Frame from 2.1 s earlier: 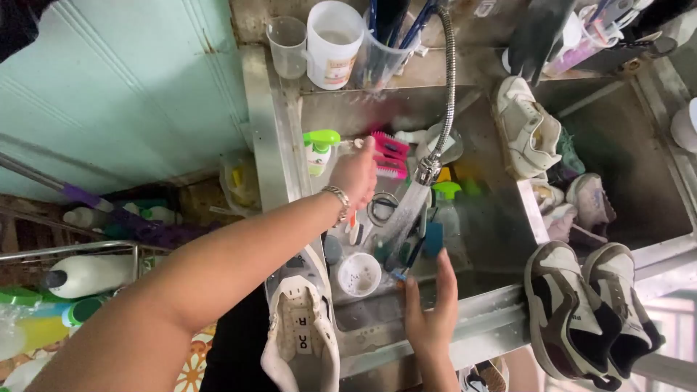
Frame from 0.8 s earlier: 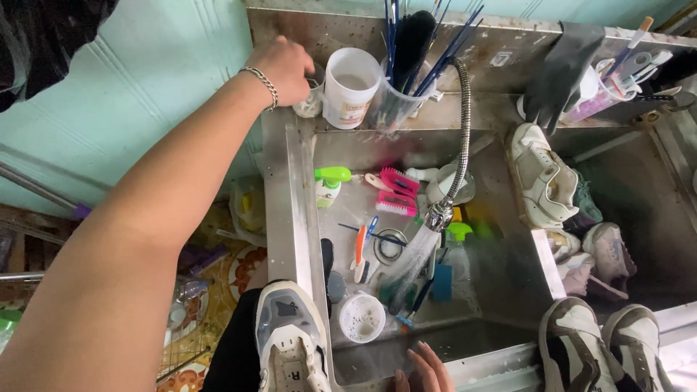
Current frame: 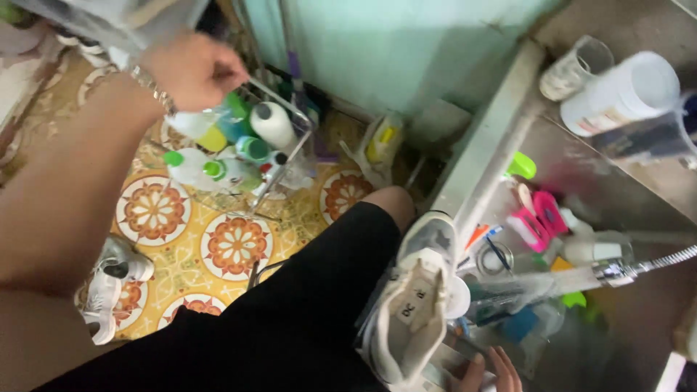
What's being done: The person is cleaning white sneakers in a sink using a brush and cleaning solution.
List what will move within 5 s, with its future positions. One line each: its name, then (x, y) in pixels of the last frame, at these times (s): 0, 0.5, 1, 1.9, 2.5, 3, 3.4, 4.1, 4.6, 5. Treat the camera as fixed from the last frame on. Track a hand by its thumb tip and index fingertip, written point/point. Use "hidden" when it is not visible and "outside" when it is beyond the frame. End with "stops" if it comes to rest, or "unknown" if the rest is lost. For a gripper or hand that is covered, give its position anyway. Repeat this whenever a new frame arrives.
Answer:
translucent white plastic bottle: (194, 171) (194, 171) (145, 161) (504, 320) (490, 226) (539, 174) (606, 115) (617, 93) (641, 94) (649, 90)
green bottle cap: (173, 159) (173, 159) (137, 121) (558, 261) (522, 156) (421, 79) hidden hidden hidden (281, 212)
left hand: (234, 80)/(246, 81) (177, 182)/(188, 139) (159, 151)/(150, 128) (571, 313)/(622, 272) (530, 160)/(536, 161) (437, 61)/(416, 86) (348, 179)/(325, 196) (279, 209)/(262, 224) (287, 212)/(280, 217) (284, 213)/(285, 208)

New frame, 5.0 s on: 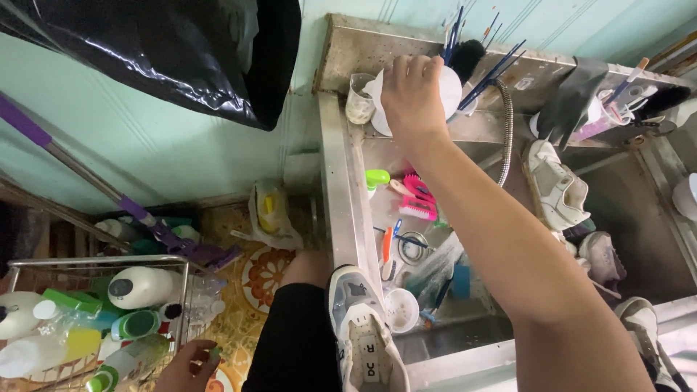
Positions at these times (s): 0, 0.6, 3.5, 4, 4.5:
translucent white plastic bottle: (412, 96) (399, 105) hidden hidden hidden
green bottle cap: (215, 353) (220, 303) hidden hidden hidden
thin blue paintbrush: (401, 237) (401, 237) (401, 237) (385, 240) (386, 194)
left hand: (217, 354)/(216, 347) (226, 309)/(219, 290) unknown
right hand: (403, 104)/(401, 71) (381, 123)/(420, 107) (419, 246)/(428, 240) (388, 249)/(389, 233) (429, 194)/(416, 194)

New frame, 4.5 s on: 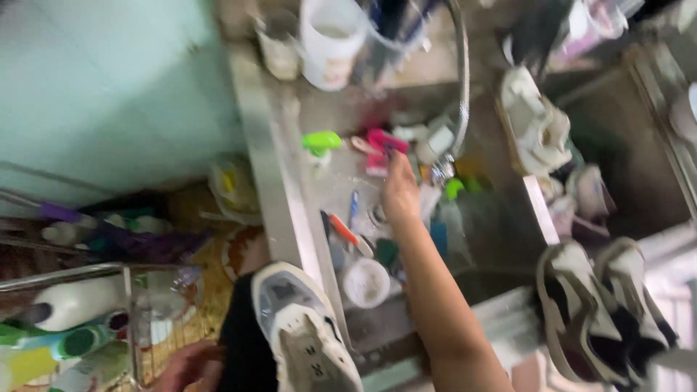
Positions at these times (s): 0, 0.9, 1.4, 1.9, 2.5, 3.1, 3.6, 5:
white and gray sneaker: (303, 332) (303, 332) (303, 332) (305, 340) (346, 343) (428, 238) (449, 212) (473, 197)
thin blue paintbrush: (352, 163) outside outside (370, 36) (347, 149) (333, 213) stops
right hand: (399, 158)/(386, 158) outside (297, 15)/(291, 10) (341, 37)/(333, 33) (388, 283)/(367, 264) (436, 221)/(452, 219) (453, 198)/(473, 199) (482, 190)/(511, 196)

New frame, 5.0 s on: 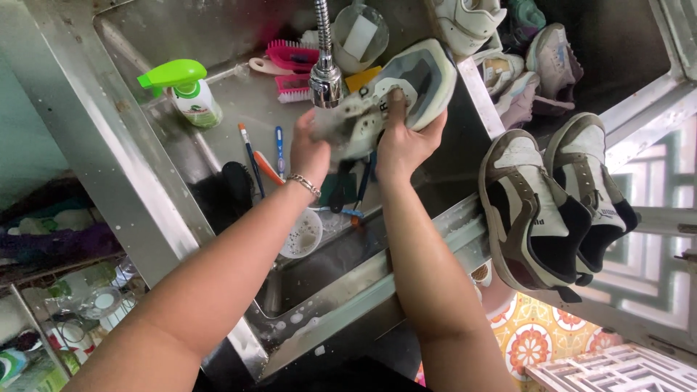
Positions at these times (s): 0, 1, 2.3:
white and gray sneaker: (387, 100) (355, 172) (568, 302)
left hand: (322, 149)/(314, 116) (363, 161)/(367, 163) (393, 333)/(394, 246)
right hand: (395, 89)/(434, 87) (361, 176)/(385, 159) (578, 335)/(572, 319)

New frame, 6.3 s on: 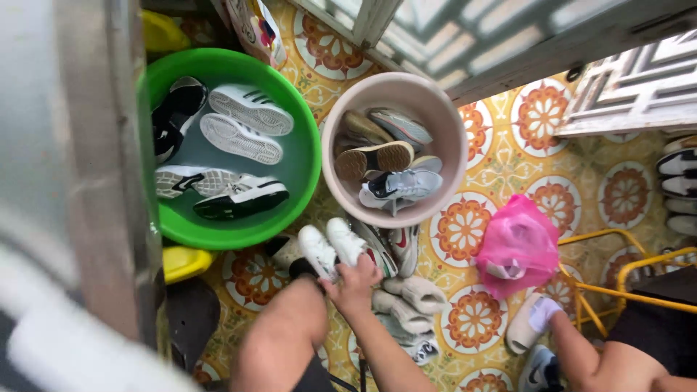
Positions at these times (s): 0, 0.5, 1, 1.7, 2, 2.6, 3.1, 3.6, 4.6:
small white child's sneaker: (318, 253) outside outside outside outside outside outside outside outside
small white child's sneaker: (351, 246) (341, 330) outside outside stops
right hand: (320, 281)/(336, 271) outside outside outside outside outside outside outside outside

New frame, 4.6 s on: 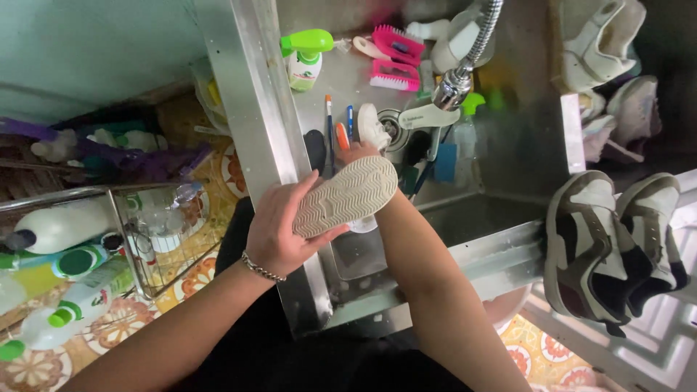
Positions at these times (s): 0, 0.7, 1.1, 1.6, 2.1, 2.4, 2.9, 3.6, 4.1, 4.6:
small white child's sneaker: (344, 197) (350, 198) (354, 195) (357, 207) (361, 217) (359, 254) (373, 267) (371, 295) (377, 298) (376, 292)
orange and white scrub brush: (343, 138) (382, 143) (376, 234) (400, 251) (442, 280) outside (400, 374) outside (453, 366) (482, 359)
left hand: (346, 228)/(312, 172) (349, 227)/(329, 186) (350, 225)/(334, 205) (352, 231)/(341, 214) (353, 239)/(333, 231) (364, 273)/(348, 234) (362, 292)/(357, 223) (358, 311)/(361, 230) (360, 313)/(374, 240) (360, 312)/(375, 240)
right hand: (350, 163)/(347, 155) (392, 153)/(396, 146) (388, 217)/(387, 207) (370, 209)/(375, 204) (430, 214)/(439, 201) (438, 273)/(448, 253) (370, 298)/(380, 288) (393, 296)/(401, 297) (395, 303)/(405, 308) (417, 298)/(427, 299)

